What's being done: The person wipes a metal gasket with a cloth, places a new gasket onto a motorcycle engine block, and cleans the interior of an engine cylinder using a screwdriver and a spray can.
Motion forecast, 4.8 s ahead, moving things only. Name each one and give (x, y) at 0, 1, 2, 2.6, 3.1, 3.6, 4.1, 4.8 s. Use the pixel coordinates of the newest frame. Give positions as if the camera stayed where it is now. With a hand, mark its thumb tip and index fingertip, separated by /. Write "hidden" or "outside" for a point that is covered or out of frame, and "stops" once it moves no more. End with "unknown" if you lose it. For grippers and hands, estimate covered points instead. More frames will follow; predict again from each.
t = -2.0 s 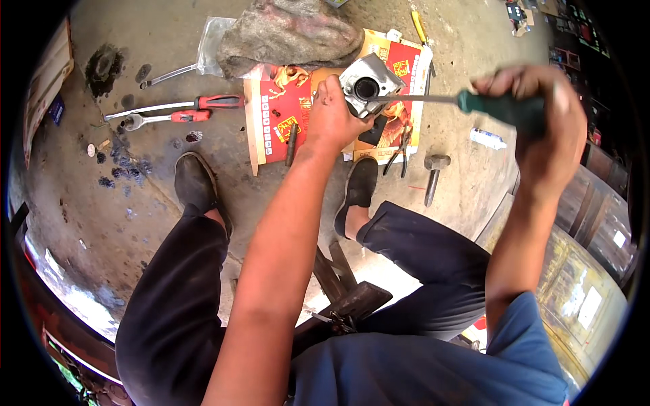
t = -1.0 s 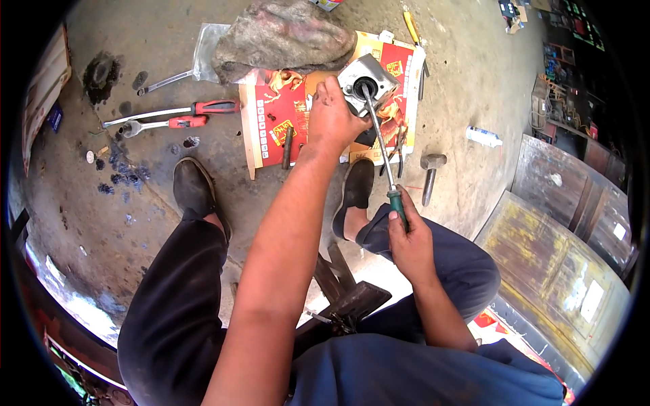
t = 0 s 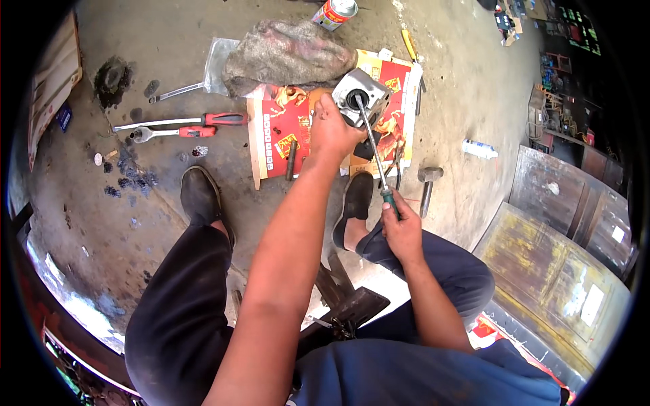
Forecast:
silver engine cylinder head: (361, 96) (360, 104) (363, 104) (388, 113) (352, 113) (342, 136) (471, 174) (508, 159)
green-handled screwdriver: (378, 160) (399, 154) (426, 151) (455, 162) (438, 177) (386, 168) (390, 169) (396, 171)
left hand: (366, 127)/(333, 102) (364, 133)/(333, 108) (365, 134)/(335, 109) (387, 140)/(362, 113) (356, 139)/(323, 117) (326, 142)/(312, 126) (435, 175)/(449, 165) (512, 198)/(480, 140)
right hand: (384, 205)/(387, 189) (399, 171)/(397, 166) (463, 199)/(455, 166) (492, 201)/(476, 170) (431, 214)/(431, 207) (384, 194)/(396, 181) (523, 184)/(518, 169) (558, 206)/(536, 172)

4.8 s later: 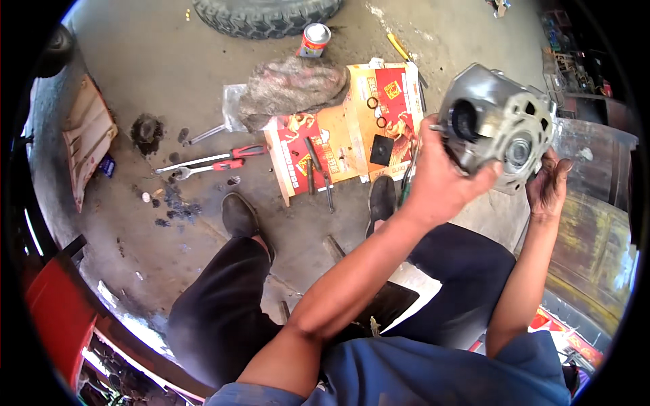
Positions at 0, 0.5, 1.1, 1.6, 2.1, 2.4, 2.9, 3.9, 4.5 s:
silver engine cylinder head: (496, 127) (604, 165) (445, 152) (243, 191) (329, 173) (323, 165) (323, 198) (375, 201) (446, 221)
right hand: (568, 163)/(538, 133) (614, 172)/(601, 125) (530, 148)/(487, 84) (488, 355)/(532, 300) (382, 290)/(402, 226) (383, 284)/(394, 252) (477, 323)/(507, 329) (589, 305)/(593, 247) (516, 95)/(469, 85)

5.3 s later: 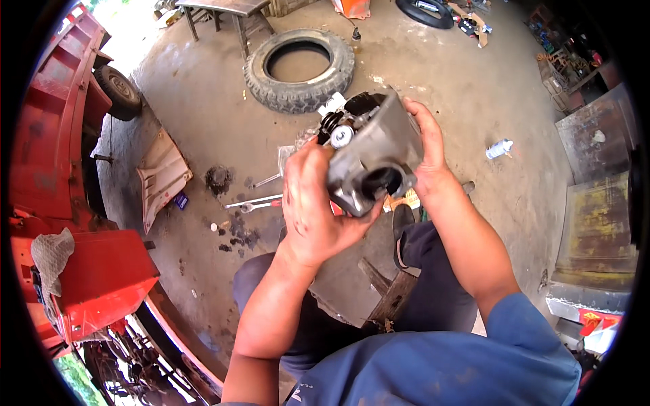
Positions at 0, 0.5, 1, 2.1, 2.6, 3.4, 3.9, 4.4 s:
silver engine cylinder head: (372, 152) (359, 145) (338, 136) (366, 174) (372, 175) (380, 172) (365, 174) (375, 171)
left hand: (374, 194)/(331, 142) (366, 189)/(305, 140) (351, 167)/(299, 128) (370, 192)/(350, 158) (374, 193)/(356, 162) (384, 189)/(365, 165) (373, 189)/(346, 171) (379, 188)/(356, 167)
right hand: (408, 100)/(387, 102) (409, 100)/(390, 101) (394, 108)/(378, 118) (495, 145)/(505, 157) (503, 154)/(506, 159) (455, 146)/(459, 141) (336, 159)/(321, 147) (335, 120)/(327, 98)

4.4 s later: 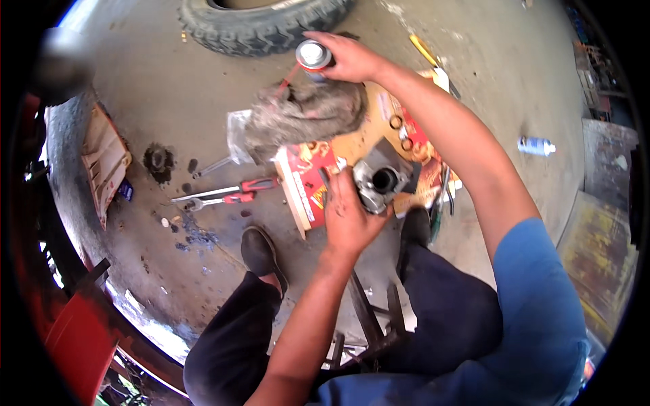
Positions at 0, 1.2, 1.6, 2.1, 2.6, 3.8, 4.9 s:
silver engine cylinder head: (383, 177) (410, 148) (414, 148) (415, 150) (414, 150) (397, 117) (545, 329)
red and blue spray can with straw: (315, 61) (488, 218) (474, 211) (478, 209) (477, 206) (469, 225) (472, 194)
left hand: (386, 203)/(351, 166) (402, 174)/(396, 124) (406, 173)/(401, 126) (407, 177)/(402, 129) (406, 178)/(401, 134) (402, 141)/(376, 88) (479, 377)/outside
right hand: (321, 70)/(307, 31) (470, 224)/(493, 189) (460, 217)/(478, 180) (462, 210)/(480, 176) (459, 205)/(478, 170) (465, 216)/(483, 204) (514, 260)/(549, 191)

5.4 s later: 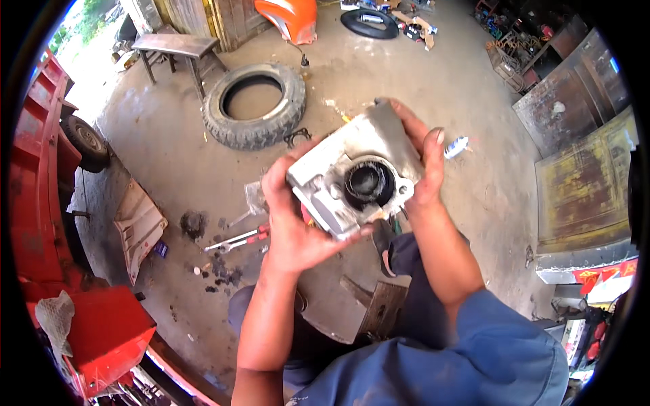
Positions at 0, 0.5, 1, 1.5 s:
silver engine cylinder head: (355, 170) (361, 176) (361, 160) (359, 154)
left hand: (373, 232)/(292, 153) (369, 226)/(298, 155) (373, 212)/(303, 142) (370, 203)/(303, 144)
right hand: (440, 127)/(382, 105) (445, 130)/(389, 103) (435, 116)/(386, 98) (425, 113)/(383, 100)

